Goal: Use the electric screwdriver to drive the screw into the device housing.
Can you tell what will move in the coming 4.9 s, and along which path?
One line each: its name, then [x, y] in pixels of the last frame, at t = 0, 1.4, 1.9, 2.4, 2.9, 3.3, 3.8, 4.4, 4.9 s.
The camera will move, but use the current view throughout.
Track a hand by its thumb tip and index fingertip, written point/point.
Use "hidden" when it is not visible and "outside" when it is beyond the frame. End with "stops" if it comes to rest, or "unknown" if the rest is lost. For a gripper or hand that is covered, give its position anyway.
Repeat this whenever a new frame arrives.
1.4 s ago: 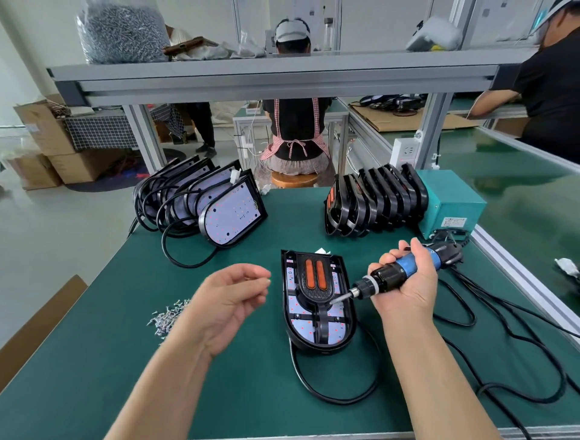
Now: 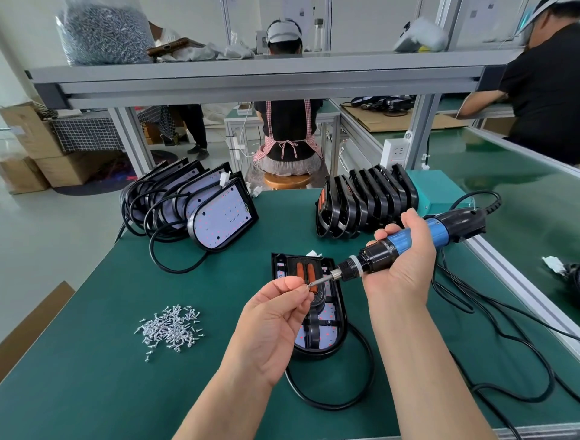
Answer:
blue and black electric screwdriver: [399, 245] [382, 211] [328, 179] [314, 183] [296, 182] [294, 187] [350, 161] [419, 278] [401, 276]
small silver screw: [307, 287] [296, 273] [281, 262] [280, 261] hidden hidden hidden hidden hidden
left hand: [309, 292]/[304, 282] [301, 275]/[273, 270] [302, 277]/[290, 277] [302, 276]/[290, 276] [302, 277]/[289, 279] [303, 279]/[290, 280] [303, 278]/[289, 277] [304, 279]/[291, 278] [306, 282]/[291, 286]
right hand: [397, 208]/[402, 219] [367, 188]/[375, 191] [307, 170]/[318, 170] [291, 175]/[301, 172] [274, 183]/[286, 181] [271, 190]/[278, 180] [320, 153]/[330, 146] [421, 248]/[417, 259] [412, 248]/[402, 254]

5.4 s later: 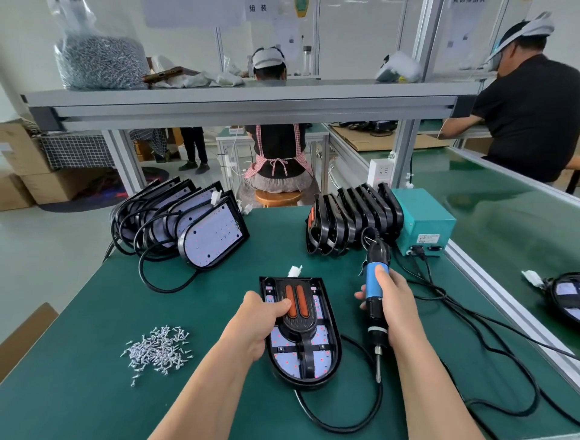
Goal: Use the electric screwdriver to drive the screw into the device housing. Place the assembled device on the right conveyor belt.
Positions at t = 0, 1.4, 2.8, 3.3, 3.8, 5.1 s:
assembled black device with orange strips and cable: [300, 329] [277, 320] [358, 249] [542, 243] [565, 239] [558, 246]
left hand: [292, 302]/[276, 302] [267, 295]/[268, 294] [264, 291]/[272, 288] [270, 291]/[281, 292] [276, 293]/[287, 293] [282, 293]/[292, 295]
right hand: [376, 267]/[374, 271] [286, 313]/[291, 301] [352, 263]/[354, 248] [529, 251]/[540, 256] [545, 251]/[554, 254] [350, 234]/[352, 219]

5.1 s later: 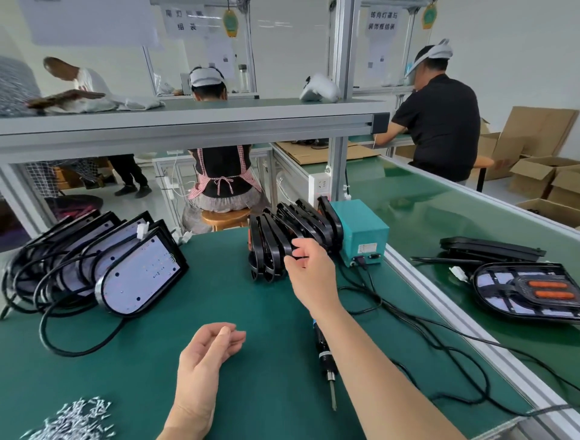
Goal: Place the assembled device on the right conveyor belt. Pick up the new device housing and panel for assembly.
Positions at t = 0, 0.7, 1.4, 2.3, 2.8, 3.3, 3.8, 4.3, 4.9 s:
black cover frame with orange strips: [256, 249] [247, 250] [253, 247] [253, 252] [232, 265] [224, 291] [231, 286] [236, 281] [233, 300]
black housing with white panel and cable: [140, 273] [140, 273] [140, 273] [140, 273] [140, 273] [140, 273] [146, 276] [187, 305] [209, 320]
left hand: [223, 331]/[235, 330] [229, 329]/[235, 331] [229, 332]/[237, 332] [230, 333]/[238, 332] [192, 316]/[196, 312] [124, 294]/[64, 288] [117, 301]/[112, 312] [181, 327]/[170, 348] [210, 367]/[219, 369]
right hand: [290, 256]/[291, 239] [269, 247]/[263, 234] [284, 243]/[287, 244] [280, 249]/[284, 242] [268, 278]/[262, 267] [256, 315]/[252, 311] [257, 312]/[254, 298] [261, 307]/[257, 295] [256, 324]/[264, 340]

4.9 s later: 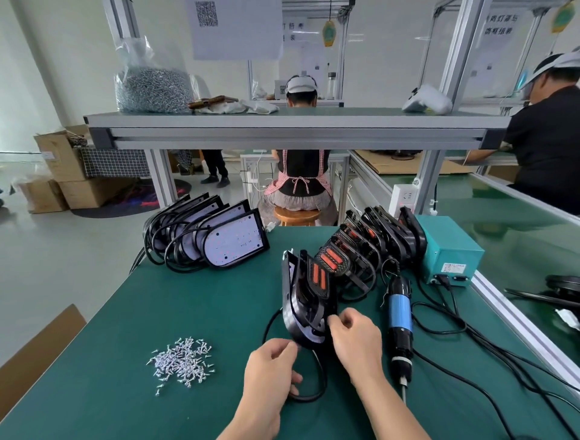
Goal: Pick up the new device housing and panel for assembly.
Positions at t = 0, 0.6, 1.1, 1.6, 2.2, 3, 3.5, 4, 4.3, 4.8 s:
black cover frame with orange strips: [314, 290] [300, 297] [298, 301] [305, 307] [314, 301] [309, 297] [291, 324] [293, 326] [294, 329] [297, 337]
black housing with white panel and cable: [297, 301] [298, 308] [296, 312] [304, 317] [312, 309] [308, 303] [291, 330] [293, 331] [294, 335] [297, 344]
left hand: [292, 343]/[299, 346] [284, 308]/[275, 281] [277, 303]/[273, 281] [280, 314]/[276, 294] [323, 427]/[331, 392] [276, 352]/[261, 327] [253, 365]/[243, 313] [236, 350]/[236, 340] [231, 352]/[236, 354] [270, 315]/[277, 311]
right hand: [333, 317]/[340, 333] [329, 314]/[329, 297] [325, 317]/[323, 293] [331, 322]/[327, 293] [341, 322]/[334, 297] [332, 320]/[333, 296] [318, 341]/[318, 297] [320, 335]/[320, 299] [319, 340]/[320, 314] [340, 326]/[355, 313]

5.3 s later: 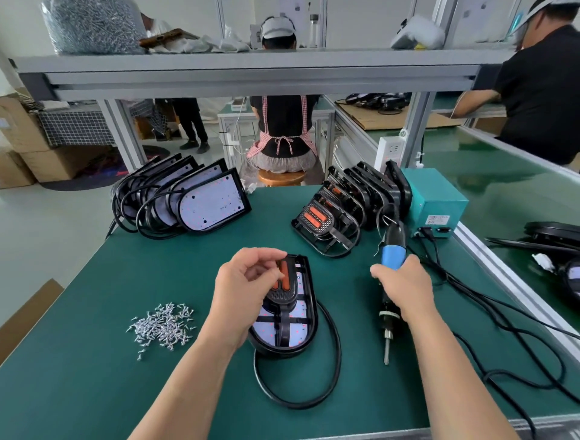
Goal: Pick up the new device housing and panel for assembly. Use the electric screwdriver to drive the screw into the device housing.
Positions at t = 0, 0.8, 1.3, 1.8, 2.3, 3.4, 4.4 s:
blue and black electric screwdriver: [391, 277] [405, 277] [405, 252] [412, 251] [411, 248] [391, 208] [340, 193]
small silver screw: hidden hidden [317, 306] [312, 293] [309, 288] [309, 264] [301, 265]
left hand: [275, 277]/[287, 257] [297, 285]/[304, 286] [304, 297]/[314, 295] [304, 291]/[313, 292] [302, 289]/[309, 286] [282, 272]/[243, 268] [281, 277]/[270, 274]
right hand: [372, 270]/[392, 270] [414, 239]/[394, 244] [423, 209]/[413, 206] [412, 212]/[418, 221] [409, 212]/[414, 217] [380, 182]/[388, 191] [322, 177]/[332, 180]

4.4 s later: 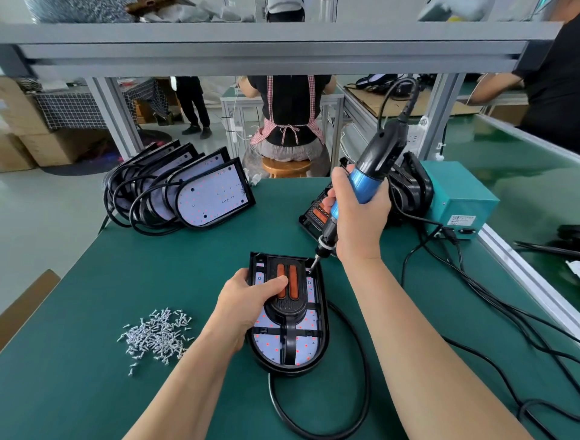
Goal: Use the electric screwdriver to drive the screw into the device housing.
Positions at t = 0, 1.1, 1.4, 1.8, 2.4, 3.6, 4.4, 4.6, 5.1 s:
blue and black electric screwdriver: [359, 191] [384, 200] [415, 236] [390, 284] [386, 287] [398, 277] [431, 279] [434, 279] [423, 285]
small silver screw: hidden hidden hidden hidden hidden [288, 304] [318, 316] [322, 316] [328, 313]
left hand: [287, 281]/[275, 277] [284, 282]/[273, 278] [289, 280]/[275, 276] [241, 268]/[236, 276] [189, 335]/[191, 333] [277, 305]/[282, 302] [316, 322]/[314, 314] [320, 323]/[319, 316] [321, 318]/[330, 315]
right hand: [337, 171]/[348, 174] [370, 179]/[383, 182] [420, 201]/[413, 213] [387, 252]/[387, 258] [384, 252]/[385, 261] [399, 242]/[401, 254] [428, 240]/[432, 248] [432, 241]/[435, 249] [420, 251]/[423, 261]

